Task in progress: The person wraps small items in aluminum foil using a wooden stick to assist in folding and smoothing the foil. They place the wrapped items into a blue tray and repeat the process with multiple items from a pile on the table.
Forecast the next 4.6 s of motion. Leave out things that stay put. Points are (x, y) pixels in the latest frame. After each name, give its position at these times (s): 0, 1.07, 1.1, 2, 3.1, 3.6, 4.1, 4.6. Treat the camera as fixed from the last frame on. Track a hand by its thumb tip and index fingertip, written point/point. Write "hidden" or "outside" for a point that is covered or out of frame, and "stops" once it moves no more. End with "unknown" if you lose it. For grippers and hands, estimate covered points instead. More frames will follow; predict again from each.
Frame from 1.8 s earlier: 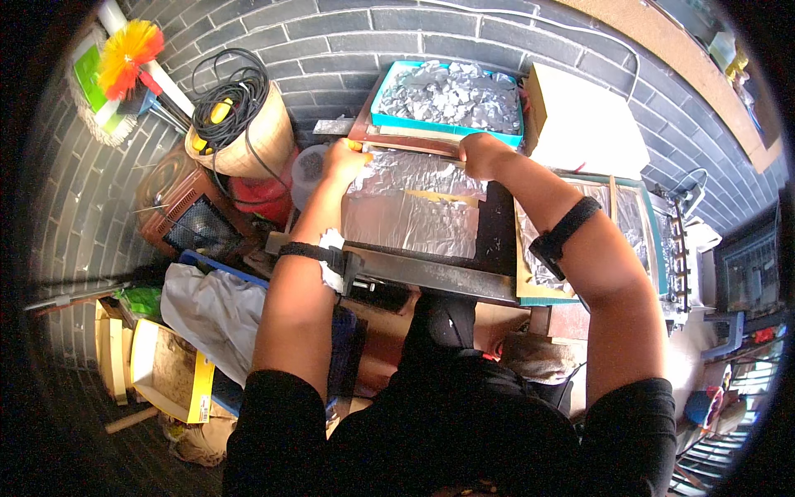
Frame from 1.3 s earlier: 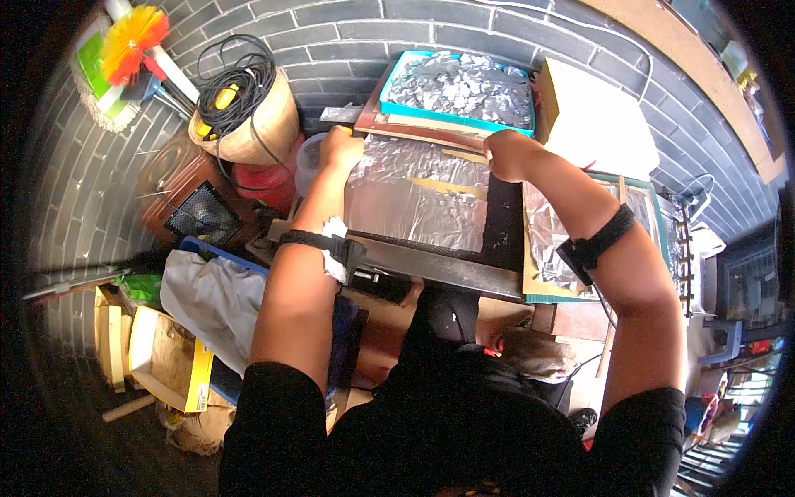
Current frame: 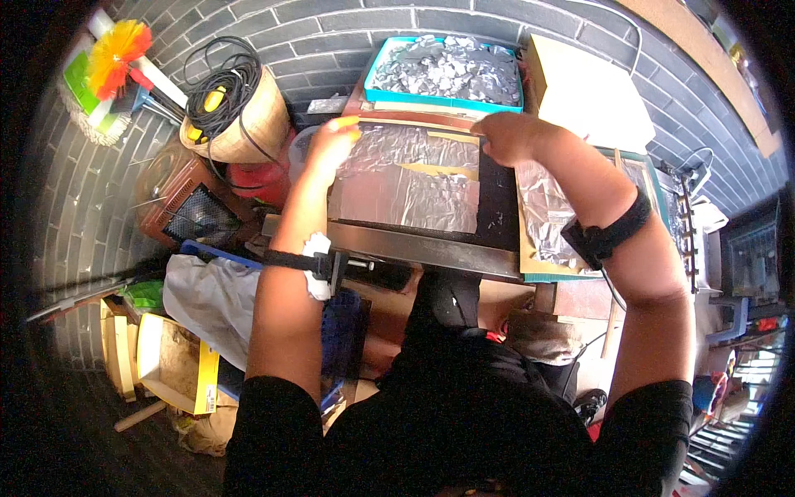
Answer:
left hand: (353, 129)/(355, 121) (342, 146)/(337, 131) (342, 147)/(338, 131) (341, 154)/(343, 142) (343, 53)/(364, 40) (331, 71)/(348, 55) (328, 75)/(345, 62) (324, 84)/(338, 71)
right hand: (492, 148)/(482, 137) (486, 184)/(473, 166) (485, 185)/(473, 165) (474, 192)/(471, 163) (522, 97)/(510, 83) (489, 76)/(472, 66) (465, 58)/(452, 52) (455, 60)/(447, 62)

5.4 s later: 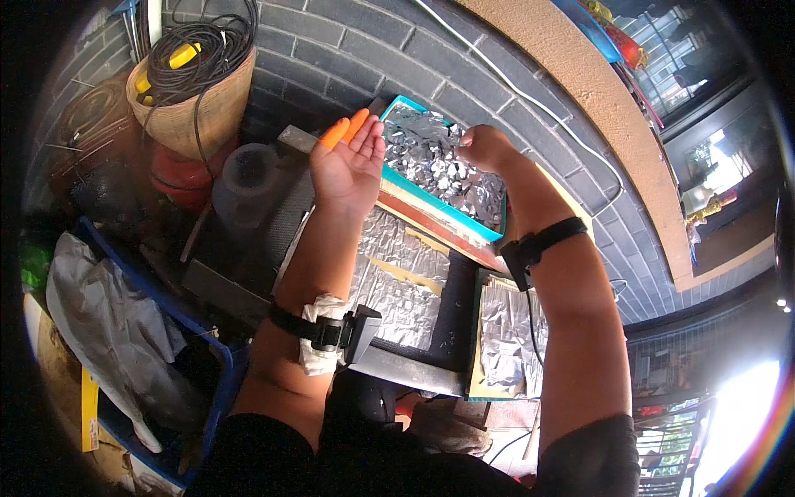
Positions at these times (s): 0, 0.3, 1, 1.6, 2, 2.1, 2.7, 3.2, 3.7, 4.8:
crinkled foil strip: hidden hidden hidden (468, 173) (499, 159) (513, 162) (592, 296) (558, 307) (559, 304) (586, 381)
left hand: (343, 119)/(363, 113) (347, 122)/(367, 116) (345, 121)/(368, 115) (345, 121)/(367, 114) (342, 118)/(364, 113) (342, 116)/(366, 109) (561, 287)/(589, 222) (566, 301)/(574, 267) (573, 297)/(590, 252) (598, 340)/(600, 343)
right hand: (456, 151)/(464, 147) (463, 154)/(470, 152) (491, 152)/(490, 157) (467, 169)/(477, 175) (495, 155)/(495, 158) (518, 155)/(517, 158) (621, 286)/(610, 280) (577, 323)/(567, 311) (540, 322)/(548, 287) (592, 387)/(592, 376)

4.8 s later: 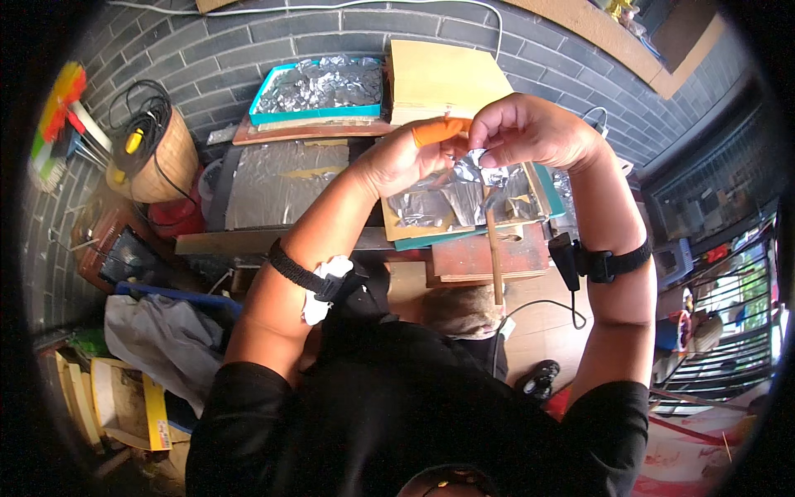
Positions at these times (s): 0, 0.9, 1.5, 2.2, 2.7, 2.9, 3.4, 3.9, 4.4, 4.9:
crinkled foil strip: (478, 168) (413, 174) (388, 143) (408, 138) (422, 135) (431, 141) (313, 159) (337, 170) (333, 174) (306, 173)
small crumpled foil scrap: hidden hidden hidden (481, 152) (513, 161) (535, 174) (528, 223) (537, 228) (531, 232) (530, 233)
left hand: (447, 116)/(477, 125) (416, 134)/(424, 108) (375, 118)/(385, 90) (397, 92)/(411, 86) (475, 83)/(486, 92) (413, 108)/(423, 109) (317, 149)/(318, 132) (331, 165)/(327, 151) (324, 170)/(312, 144) (309, 155)/(306, 144)
right hand: (485, 169)/(476, 157) (446, 159)/(422, 161) (416, 182)/(404, 175) (478, 170)/(472, 167) (504, 175)/(508, 179) (522, 184)/(523, 188) (535, 219)/(533, 216) (542, 228)/(540, 224) stops

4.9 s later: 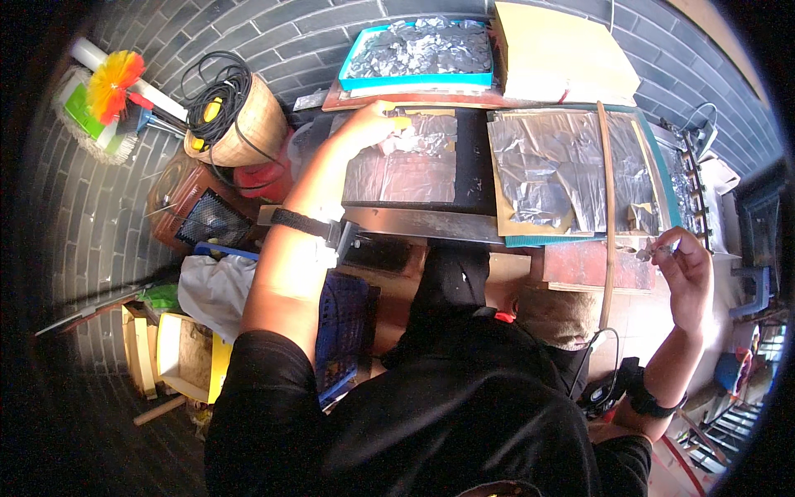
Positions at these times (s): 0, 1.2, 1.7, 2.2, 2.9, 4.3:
crinkled foil strip: (404, 144) (392, 115) (397, 137) (413, 145) (413, 146) (423, 138)
small crumpled foil scrap: (648, 251) hidden (449, 139) (458, 145) hidden (599, 176)
left hand: (407, 125)/(403, 112) (365, 78)/(405, 41) (374, 126)/(385, 110) (386, 144)/(382, 117) (382, 143)/(369, 111) (495, 182)/(490, 153)
right hand: (657, 253)/(657, 250) (417, 130)/(395, 123) (424, 135)/(430, 133) (446, 144)/(444, 138) (460, 146)/(453, 134) (615, 270)/(614, 274)

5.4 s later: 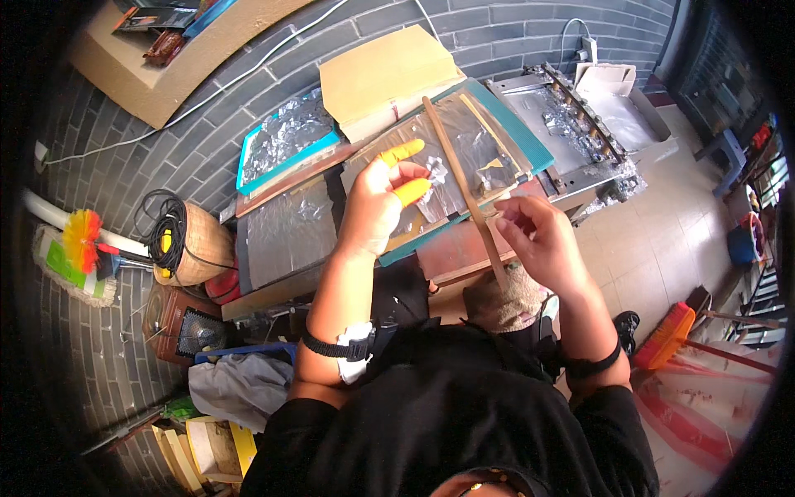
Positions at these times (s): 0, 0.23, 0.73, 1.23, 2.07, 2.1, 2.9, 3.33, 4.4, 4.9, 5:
small crumpled foil scrap: (434, 176) (466, 194) (457, 216) (455, 213) (431, 201) (421, 197) (313, 168) (282, 132) hidden hidden hidden
left hand: (429, 183)/(422, 149) (456, 205)/(450, 162) (439, 209)/(442, 173) (439, 207)/(438, 174) (403, 197)/(392, 164) (392, 194)/(380, 161) (303, 161)/(302, 156) (271, 120)/(268, 115) (306, 151)/(288, 136) (286, 149)/(280, 131) (293, 151)/(291, 129)
right hand: (498, 220)/(498, 205) (474, 209)/(475, 200) (468, 226)/(468, 215) (462, 218)/(461, 212) (453, 210)/(448, 201) (455, 210)/(450, 200) (500, 205)/(496, 196) (565, 163)/(562, 155) (553, 182)/(549, 174) stops

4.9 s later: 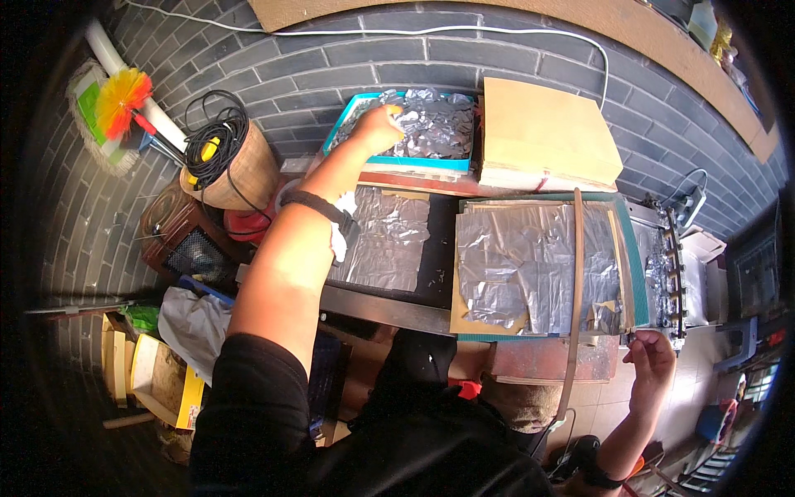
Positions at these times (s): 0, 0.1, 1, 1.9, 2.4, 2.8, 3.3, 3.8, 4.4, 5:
long wooden stick: (578, 298) (578, 298) (578, 298) (578, 298) (578, 298) (578, 306) (576, 306) (519, 298) (464, 306) (461, 301)
thin foil scrap: hidden (410, 131) (390, 132) (438, 188) (402, 196) (413, 193) (439, 167) (393, 194) (407, 209) (411, 209)
left hand: (397, 136)/(399, 112) (404, 142)/(413, 117) (381, 117)/(375, 95) (424, 181)/(420, 173) (390, 191)/(384, 182) (412, 183)/(407, 177) (436, 162)/(431, 154) (386, 189)/(381, 182) (385, 205)/(401, 196) (399, 209)/(409, 197)
right hand: (634, 343)/(637, 335) (633, 342)/(636, 334) (642, 347)/(644, 340) (625, 374)/(628, 366) (619, 369)/(620, 363) (597, 368)/(586, 363) (580, 373)/(576, 361) (550, 379)/(545, 367) (506, 366)/(499, 340) (504, 360)/(496, 335)

